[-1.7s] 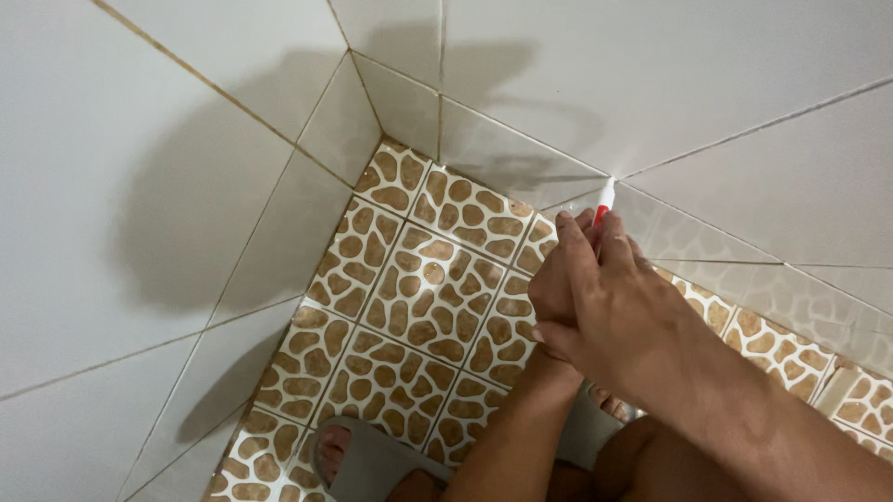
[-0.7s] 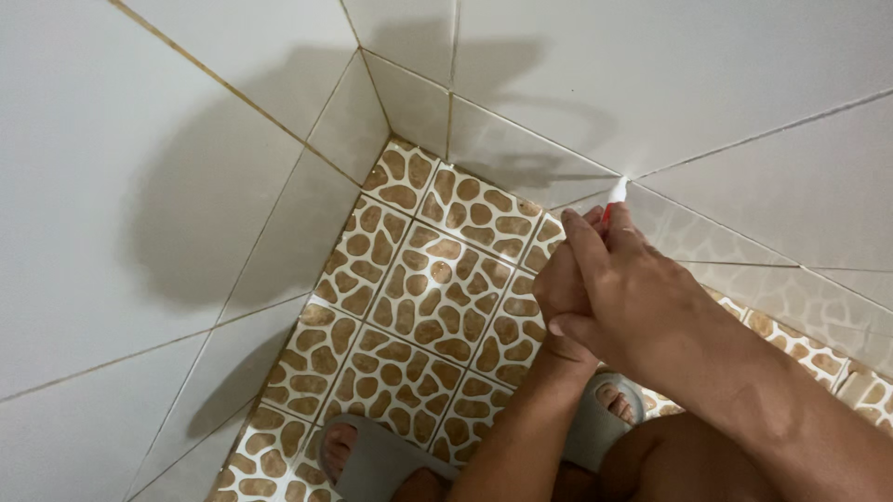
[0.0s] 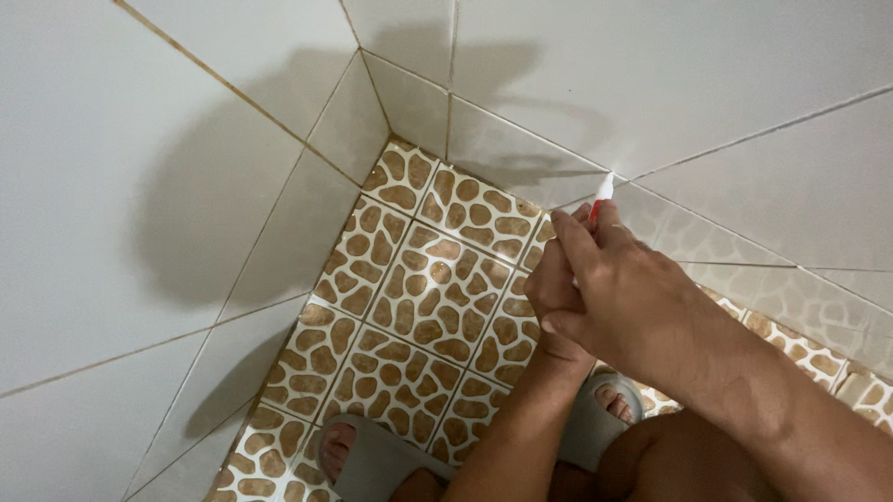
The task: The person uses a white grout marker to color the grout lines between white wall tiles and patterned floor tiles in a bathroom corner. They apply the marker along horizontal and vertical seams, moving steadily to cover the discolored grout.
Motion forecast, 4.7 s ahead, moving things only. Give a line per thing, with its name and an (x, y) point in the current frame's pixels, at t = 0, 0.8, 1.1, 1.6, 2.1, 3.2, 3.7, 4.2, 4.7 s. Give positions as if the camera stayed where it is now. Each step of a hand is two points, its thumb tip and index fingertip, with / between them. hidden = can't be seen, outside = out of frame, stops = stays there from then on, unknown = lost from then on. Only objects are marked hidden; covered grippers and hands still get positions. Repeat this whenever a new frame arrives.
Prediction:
white grout marker with red label: (594, 213) (588, 217) (584, 217) (583, 214) (586, 209) (566, 218) (566, 221) (563, 221) (557, 217)
left hand: (621, 242)/(586, 206) (621, 243)/(583, 208) (620, 241)/(582, 206) (619, 236)/(579, 201) (596, 236)/(583, 203) (574, 233)/(562, 216) (584, 238)/(570, 209) (570, 242)/(557, 218) (578, 217)/(558, 196)
right hand: (551, 324)/(564, 214) (551, 319)/(562, 209) (556, 316)/(557, 215) (560, 312)/(550, 209) (541, 306)/(564, 207) (524, 292)/(575, 223) (523, 284)/(573, 241) (539, 258)/(570, 243) (538, 245)/(571, 191)

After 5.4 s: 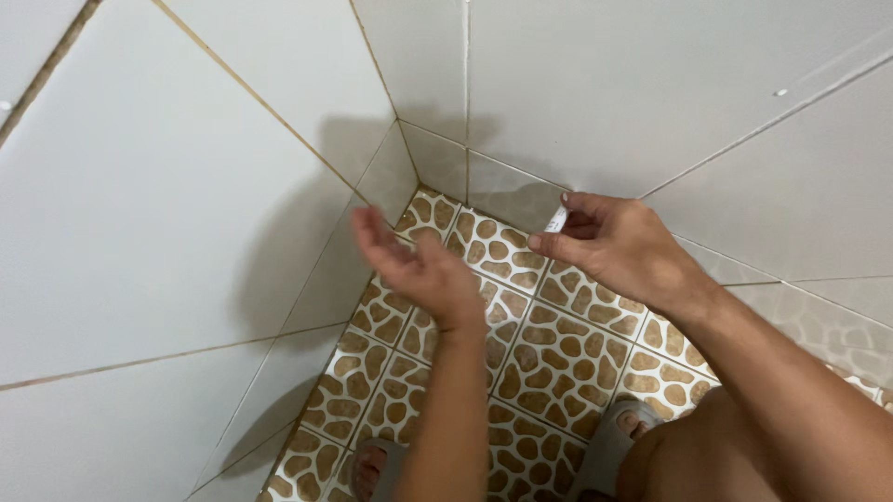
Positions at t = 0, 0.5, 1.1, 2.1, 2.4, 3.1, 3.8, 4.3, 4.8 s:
white grout marker with red label: (558, 219) (549, 211) (533, 225) (542, 228) (536, 227) (531, 226) (534, 226) (528, 227) (520, 219)
left hand: (423, 239)/(351, 213) (558, 238)/(548, 193) (549, 239)/(532, 212) (554, 236)/(543, 214) (550, 233)/(537, 214) (548, 233)/(533, 212) (550, 234)/(536, 211) (541, 229)/(533, 209) (532, 225)/(524, 206)
right hand: (539, 244)/(579, 204) (524, 239)/(547, 215) (504, 292)/(543, 245) (501, 275)/(538, 242) (499, 279)/(536, 234) (494, 273)/(528, 237) (497, 276)/(529, 216) (490, 273)/(524, 232) (487, 268)/(521, 229)

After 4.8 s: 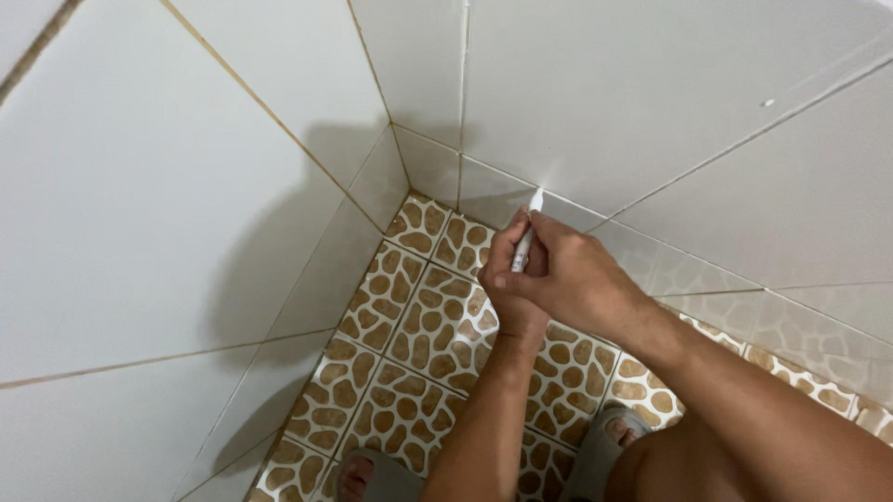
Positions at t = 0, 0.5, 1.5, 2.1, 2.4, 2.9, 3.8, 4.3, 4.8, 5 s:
white grout marker with red label: (527, 231) (520, 231) (523, 228) (518, 221) (511, 218) stops
left hand: (538, 237)/(531, 217) (526, 238)/(519, 222) (531, 234)/(519, 212) (517, 218)/(521, 203) (518, 218)/(513, 201) (525, 212)/(515, 192) (511, 215)/(512, 196) (530, 212)/(515, 195) (522, 213)/(513, 198) (523, 211)/(513, 200)
right hand: (495, 281)/(529, 241) (498, 280)/(524, 250) (493, 270)/(527, 232) (483, 249)/(540, 194) (472, 256)/(530, 189) (477, 252)/(533, 187) (477, 255)/(515, 226) (485, 253)/(522, 230) (482, 251)/(516, 225) (480, 251)/(512, 224)

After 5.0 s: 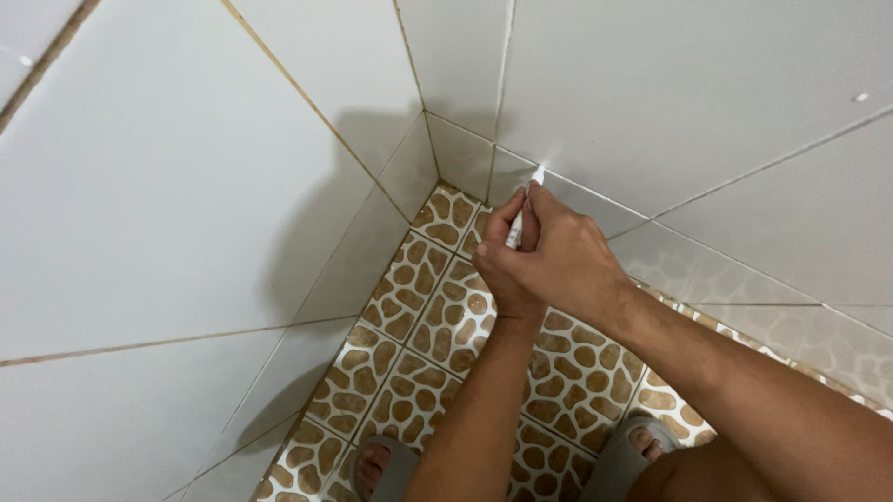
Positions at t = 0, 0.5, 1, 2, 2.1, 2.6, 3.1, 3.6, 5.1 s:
white grout marker with red label: (523, 213) (522, 210) (520, 209) (511, 204) (511, 204) (509, 205) (512, 203) (517, 202) (546, 222)
left hand: (534, 207)/(525, 197) (530, 206)/(523, 195) (531, 202)/(521, 191) (525, 199)/(517, 185) (526, 199)/(519, 183) (523, 202)/(514, 183) (522, 198)/(516, 184) (527, 201)/(518, 187) (562, 222)/(551, 207)
right hand: (490, 247)/(523, 220) (486, 247)/(522, 213) (485, 248)/(531, 193) (483, 245)/(515, 198) (475, 241)/(519, 175) (473, 247)/(515, 180) (478, 246)/(516, 198) (484, 237)/(519, 186) (514, 263)/(547, 235)

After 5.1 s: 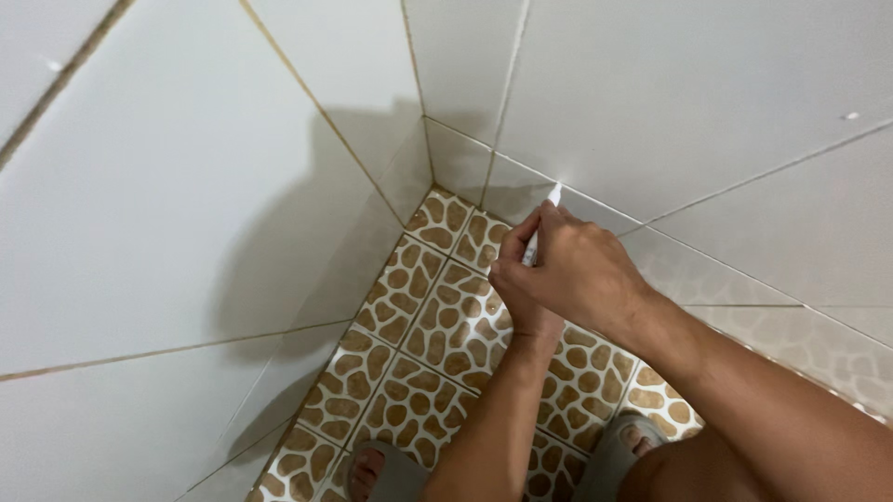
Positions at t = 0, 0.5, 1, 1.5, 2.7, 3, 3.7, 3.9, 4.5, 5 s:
white grout marker with red label: (540, 227) (593, 247) (650, 260) (680, 255) (658, 251) (658, 261) (657, 255) (618, 260) (628, 262) (635, 263)
left hand: (555, 227)/(544, 212) (615, 264)/(607, 243) (664, 262)/(651, 243) (703, 271)/(680, 248) (697, 262)/(652, 246) (475, 327)/(431, 326) (673, 261)/(669, 248) (635, 263)/(632, 257) (642, 263)/(626, 256) (651, 267)/(637, 269)
right hand: (509, 267)/(541, 240) (525, 309)/(571, 246) (599, 449)/(627, 391) (666, 421)/(663, 354) (646, 219)/(636, 242) (648, 229)/(640, 251) (673, 226)/(671, 254) (774, 206)/(777, 198) (674, 229)/(649, 245) (642, 229)/(626, 248)

